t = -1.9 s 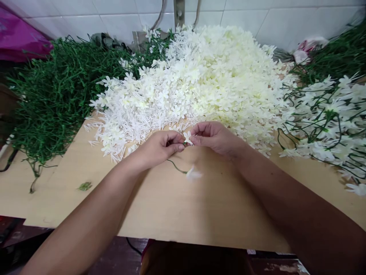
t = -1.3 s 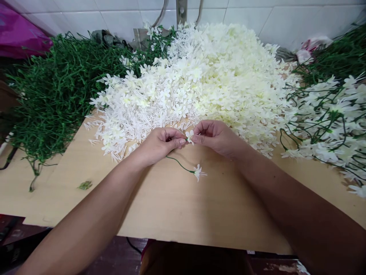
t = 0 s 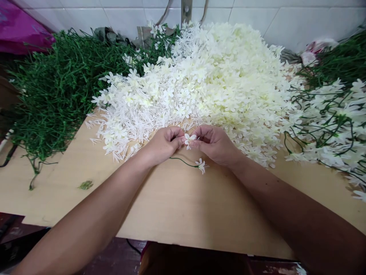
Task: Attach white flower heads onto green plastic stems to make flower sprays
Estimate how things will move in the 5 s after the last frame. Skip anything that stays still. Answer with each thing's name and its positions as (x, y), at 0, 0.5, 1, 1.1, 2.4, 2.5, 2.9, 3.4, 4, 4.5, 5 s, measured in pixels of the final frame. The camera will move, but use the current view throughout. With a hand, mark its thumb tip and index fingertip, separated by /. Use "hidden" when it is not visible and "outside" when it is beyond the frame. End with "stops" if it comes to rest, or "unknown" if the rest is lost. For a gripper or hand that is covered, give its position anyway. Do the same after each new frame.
green plastic stem with white flower: (182, 160) (182, 160) (181, 161) (181, 161) (178, 163) (179, 162) (176, 161) (176, 161) (174, 163) (173, 163) (178, 160)
white flower head: (189, 141) (193, 140) (189, 141) (190, 139) (194, 135) (194, 135) (192, 133) (190, 133) (191, 138) (191, 137) (197, 131)
left hand: (188, 139)/(183, 144) (190, 140)/(184, 145) (190, 141)/(183, 146) (192, 140)/(183, 145) (196, 138)/(193, 142) (194, 137)/(192, 142) (189, 137)/(189, 140) (189, 137)/(188, 140) (189, 143)/(188, 143) (190, 142)/(187, 145) (186, 141)/(191, 144)
right hand: (182, 146)/(193, 142) (187, 146)/(196, 141) (185, 146)/(194, 143) (187, 145)/(194, 141) (195, 136)/(198, 134) (194, 136)/(196, 133) (196, 131)/(199, 129) (194, 136)/(196, 139) (188, 140)/(191, 134) (189, 142)/(196, 142) (196, 133)/(202, 134)

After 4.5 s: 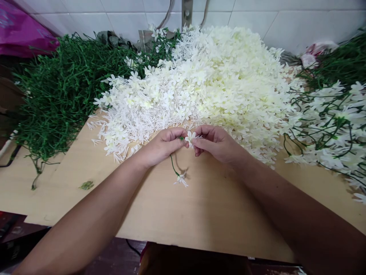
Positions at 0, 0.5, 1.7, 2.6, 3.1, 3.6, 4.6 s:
green plastic stem with white flower: (173, 164) (177, 162) (180, 158) (183, 161) (181, 157) (178, 162) (180, 161)
white flower head: (190, 139) (196, 132) (192, 134) (194, 139) (200, 133) (198, 134) (197, 133)
left hand: (189, 143)/(186, 146) (186, 142)/(191, 146) (191, 141)/(187, 142) (194, 144)/(190, 148) (183, 136)/(185, 141) (187, 139)/(188, 148) (189, 133)/(180, 143)
right hand: (189, 143)/(196, 144) (195, 135)/(201, 135) (188, 140)/(194, 136) (194, 143)/(198, 142) (198, 136)/(205, 134) stops

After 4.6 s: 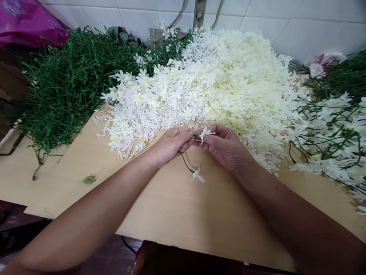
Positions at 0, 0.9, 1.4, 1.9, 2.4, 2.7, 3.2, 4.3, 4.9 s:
green plastic stem with white flower: (185, 162) (183, 165) (183, 165) (182, 166) (178, 170) (178, 170) (177, 169) (182, 164) (184, 163)
white flower head: (204, 134) (203, 137) (203, 136) (203, 139) (204, 145) (203, 145) (203, 144) (203, 137) (202, 137)
left hand: (196, 134)/(186, 143) (197, 135)/(188, 147) (198, 134)/(190, 145) (204, 134)/(192, 150) (204, 144)/(203, 156) (205, 144)/(199, 156) (205, 144)/(203, 155) (205, 136)/(195, 149) (200, 139)/(192, 150)
right hand: (203, 137)/(210, 135) (202, 139)/(208, 139) (203, 139)/(209, 137) (200, 143)/(208, 141) (200, 152)/(208, 147) (197, 152)/(207, 147) (202, 148)/(207, 146) (202, 139)/(203, 138) (194, 145)/(204, 142)

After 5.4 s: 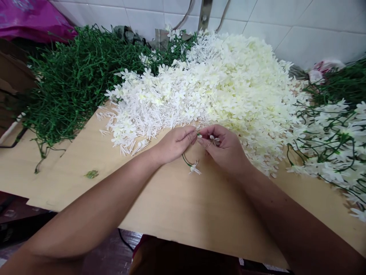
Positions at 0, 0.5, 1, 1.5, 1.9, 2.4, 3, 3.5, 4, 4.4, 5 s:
green plastic stem with white flower: (185, 159) (188, 154) (189, 154) (189, 154) (185, 151) (184, 149) (184, 150) (185, 151) (187, 152) (193, 155) (195, 156)
white flower head: (213, 139) (212, 138) (205, 132) (200, 133) (192, 131) (190, 126) (190, 127) (193, 130) (195, 133) (199, 137) (202, 137)
white plastic stamen: hidden hidden hidden (207, 135) (211, 129) hidden hidden hidden hidden hidden hidden
white plastic stamen: hidden hidden hidden hidden hidden hidden hidden (215, 129) (204, 134) (208, 138) (206, 139)
left hand: (199, 133)/(189, 144) (202, 137)/(203, 129) (198, 133)/(198, 134) (196, 136)/(193, 137) (188, 133)/(184, 131) (189, 128)/(187, 124) (188, 128)/(188, 125) (192, 131)/(191, 130) (193, 133)/(192, 131) (198, 138)/(199, 135) (197, 140)/(203, 134)
right hand: (198, 140)/(201, 135) (203, 144)/(201, 118) (202, 139)/(209, 131) (209, 136)/(205, 140) (210, 127)/(215, 130) (172, 213)/(161, 214) (222, 140)/(218, 144) (213, 135)/(216, 129) (208, 133)/(200, 133) (207, 138)/(208, 137) (208, 139)/(208, 139)

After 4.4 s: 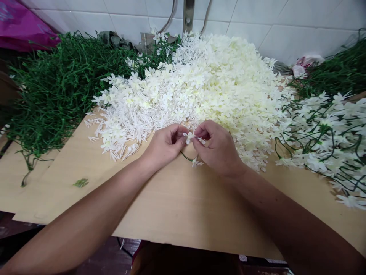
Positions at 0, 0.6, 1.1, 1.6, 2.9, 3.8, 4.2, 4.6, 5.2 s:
left hand: (188, 139)/(189, 136) (186, 141)/(192, 135) (188, 136)/(188, 136) (190, 139)/(191, 139) (192, 133)/(182, 138) (191, 134)/(182, 137) (188, 137)/(183, 140) (188, 140)/(183, 142) (188, 141)/(184, 143)
right hand: (197, 138)/(197, 137) (197, 139)/(197, 139) (187, 140)/(200, 135) (196, 140)/(198, 140) (187, 142)/(193, 145) (186, 140)/(193, 141) (185, 140)/(189, 138) (185, 139)/(189, 137) (185, 136)/(192, 138)

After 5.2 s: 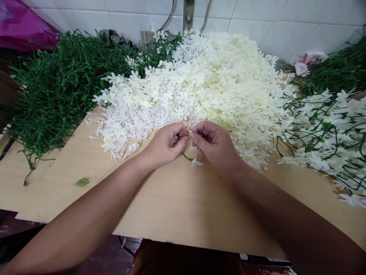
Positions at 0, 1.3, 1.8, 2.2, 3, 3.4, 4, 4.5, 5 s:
green plastic stem with white flower: (185, 156) (178, 160) (176, 161) (177, 160) (175, 161) (190, 156) (179, 151) stops
white flower head: (190, 133) (195, 133) (192, 131) (188, 135) (203, 144) (204, 142) (190, 134) (191, 135) (192, 136)
left hand: (188, 139)/(185, 142) (188, 133)/(189, 137) (193, 134)/(187, 140) (194, 138)/(186, 142) (195, 133)/(185, 141) (204, 148)/(199, 137) (190, 131)/(186, 132) (189, 134)/(187, 132) (189, 136)/(188, 135)
right hand: (186, 135)/(192, 137) (194, 132)/(199, 132) (191, 135)/(196, 135) (190, 138)/(193, 140) (194, 131)/(189, 134) (200, 119)/(193, 124) (193, 131)/(192, 126) (187, 135)/(192, 134) (192, 139)/(195, 139)

